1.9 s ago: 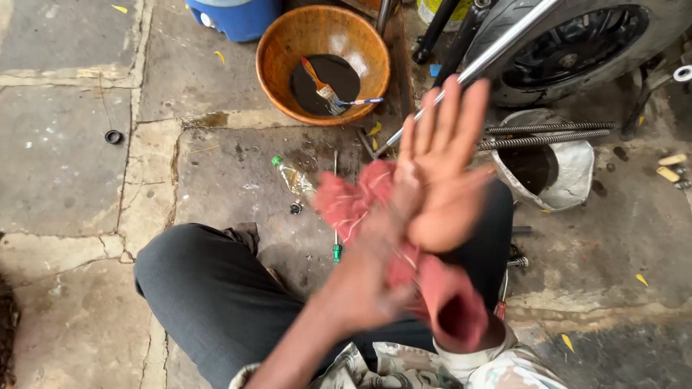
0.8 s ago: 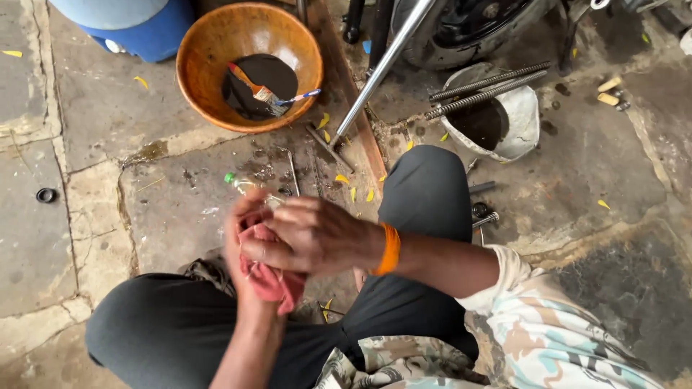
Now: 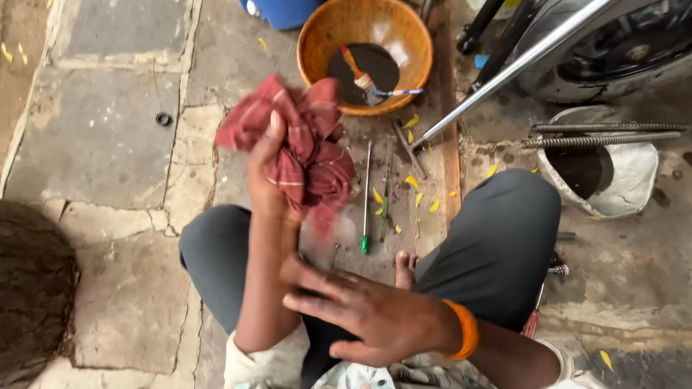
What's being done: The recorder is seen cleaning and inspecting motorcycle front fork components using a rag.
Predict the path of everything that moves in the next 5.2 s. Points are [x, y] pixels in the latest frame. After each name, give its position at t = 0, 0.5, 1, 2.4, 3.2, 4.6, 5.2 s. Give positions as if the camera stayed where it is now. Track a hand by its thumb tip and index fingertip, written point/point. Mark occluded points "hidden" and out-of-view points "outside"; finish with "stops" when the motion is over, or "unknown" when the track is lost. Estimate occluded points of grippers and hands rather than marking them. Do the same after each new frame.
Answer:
red striped rag: [297, 146] [387, 227] [295, 177] [492, 7] outside outside outside
black fork outer tube: [506, 43] [506, 43] [506, 43] hidden hidden [283, 113] [251, 110]
left hand: [274, 120]/[302, 93] [374, 239]/[382, 215] [368, 186]/[368, 152] [418, 227]/[399, 184] [350, 175]/[334, 153] [320, 171]/[304, 177] [304, 168]/[304, 164]
right hand: [335, 328]/[298, 273] [468, 173]/[480, 92] outside/[303, 303] outside outside outside outside

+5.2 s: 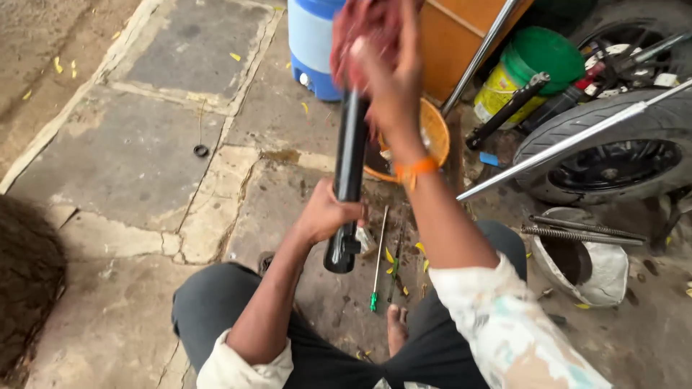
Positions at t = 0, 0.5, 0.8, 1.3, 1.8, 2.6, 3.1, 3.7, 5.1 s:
red striped rag: [368, 43] [328, 180] [336, 207] [316, 178] [313, 190] [356, 161] [324, 221] [372, 149] [367, 178]
black fork outer tube: [350, 151] [292, 130] [284, 139] [240, 135] [212, 131] [231, 144] [326, 128] [417, 95] [464, 108]
left hand: [363, 207]/[362, 204] [311, 158]/[328, 148] [299, 153]/[321, 157] [276, 161]/[289, 153] [278, 141]/[274, 146] [279, 146]/[285, 165] [318, 137]/[330, 150] [359, 177]/[338, 158] [407, 221]/[377, 183]
right hand: [362, 46]/outside [317, 227]/[324, 202] [346, 226]/[340, 206] [314, 214]/[311, 192] [308, 229]/[324, 184] [305, 210]/[320, 166] [342, 209]/[326, 160] [363, 138]/[364, 139] [376, 146]/[391, 132]

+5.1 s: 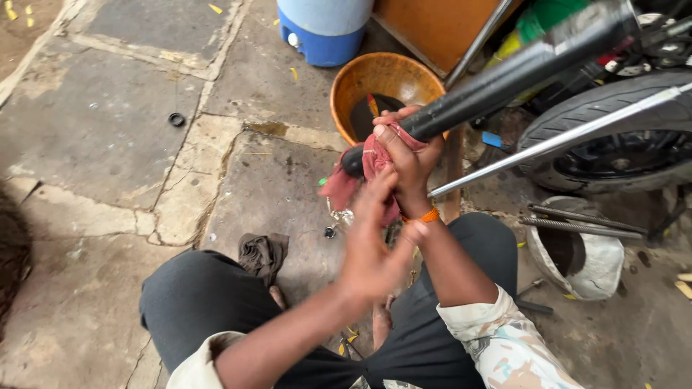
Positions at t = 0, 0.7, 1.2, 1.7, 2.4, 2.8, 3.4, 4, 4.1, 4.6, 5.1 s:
red striped rag: [370, 164] [342, 152] [471, 94] [403, 28] [454, 107] [334, 179] [355, 211] [309, 242] [312, 233] [302, 228] [334, 210]
black fork outer tube: [492, 89] [371, 59] [400, 40] [401, 71] [355, 111] [238, 122] [260, 160] [243, 157] [238, 164] [233, 168] [267, 216]
left hand: [414, 220]/[382, 174] [343, 167]/[311, 117] [364, 183]/[340, 130] [387, 203]/[383, 157] [279, 116]/[256, 99] [275, 111]/[273, 118] [292, 173]/[292, 147] [290, 195]/[298, 171] [282, 204]/[295, 182] [282, 185]/[295, 167] [290, 225]/[289, 218]
right hand: [383, 127]/[401, 111] [330, 190]/[336, 121] [467, 137]/[497, 117] [429, 34]/[447, 15] [480, 92]/[454, 96] [360, 165]/[364, 164] [354, 200]/[357, 193] [323, 214]/[328, 198] [339, 211]/[326, 198] [308, 190]/[324, 195] [332, 227]/[331, 213]

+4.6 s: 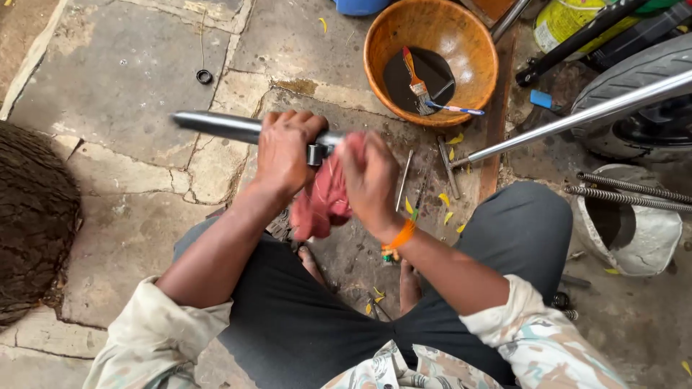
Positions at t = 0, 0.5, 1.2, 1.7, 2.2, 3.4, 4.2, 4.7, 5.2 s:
red striped rag: [328, 194] [361, 177] [353, 199] [432, 147] [351, 211] [341, 219] [357, 168] [324, 216] [349, 184]
black fork outer tube: [259, 132] [292, 182] [247, 115] [271, 121] [268, 119] [274, 115] [246, 96] [245, 59] [256, 66]
left hand: [308, 151]/[322, 133] [316, 192]/[314, 185] [300, 127]/[309, 102] [296, 129]/[298, 101] [295, 125]/[293, 99] [320, 153]/[327, 145] [274, 74]/[268, 88] [274, 53]/[283, 64] [272, 77]/[275, 86]
right hand: [334, 157]/[350, 162] [358, 195]/[358, 181] [395, 174]/[380, 161] [464, 146]/[456, 121] [356, 243]/[351, 229] [364, 171]/[359, 158] [359, 173]/[351, 147] [349, 163]/[346, 152] [346, 168]/[335, 166]

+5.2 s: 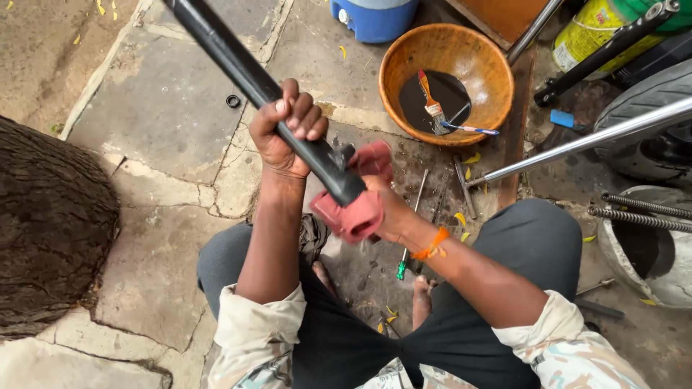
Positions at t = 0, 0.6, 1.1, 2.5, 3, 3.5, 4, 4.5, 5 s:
red striped rag: [355, 203] [351, 214] [373, 237] [340, 207] [344, 220] [370, 203] [378, 189] [347, 213] [379, 159]
black fork outer tube: [265, 95] [276, 94] [262, 112] [296, 86] [273, 82] [292, 88] [303, 73] [269, 79] [268, 76]
left hand: [280, 105]/[283, 113] [292, 86]/[296, 96] [259, 84]/[258, 95] [323, 82]/[323, 91] [291, 80]/[307, 73] [280, 113]/[309, 76] [329, 88]/[333, 75] [338, 107]/[327, 109] [316, 75]/[314, 96]
right hand: [352, 187]/[342, 185] [366, 166]/[338, 183] [381, 197]/[376, 192] [343, 205]/[344, 202] [354, 240]/[339, 214] [345, 229]/[331, 192] [348, 198]/[356, 194] [359, 185]/[362, 183] [339, 206]/[340, 195]

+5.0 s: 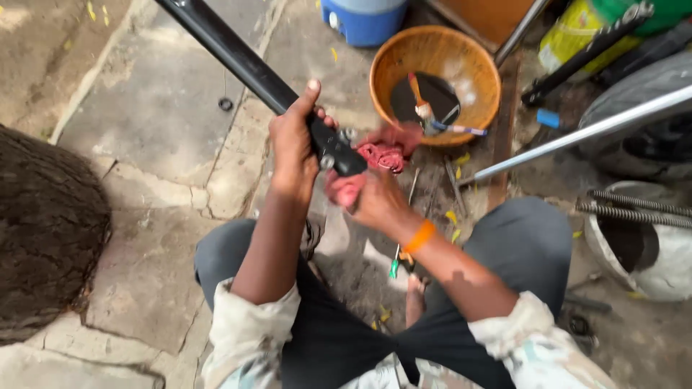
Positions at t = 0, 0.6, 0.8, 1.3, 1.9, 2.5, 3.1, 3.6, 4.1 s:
red striped rag: [373, 164] [377, 195] [376, 184] [352, 172] [356, 249] [351, 267] stops
black fork outer tube: [265, 84] [263, 124] [261, 120] [254, 113] [254, 112] [284, 135] [289, 142] stops
left hand: [312, 83]/[310, 104] [265, 96]/[274, 106] [273, 95]/[279, 108] [287, 106]/[289, 114] [267, 94]/[274, 101] [278, 109]/[301, 108] [158, 107]/[170, 101] [178, 102]/[195, 103] [181, 101]/[198, 99]
right hand: [334, 210]/[335, 199] [396, 168]/[378, 138] [356, 168]/[342, 144] [349, 159]/[346, 140] [341, 203]/[331, 202] [297, 152]/[302, 101] [279, 127]/[284, 108] [277, 130]/[283, 103] [281, 133]/[283, 102]

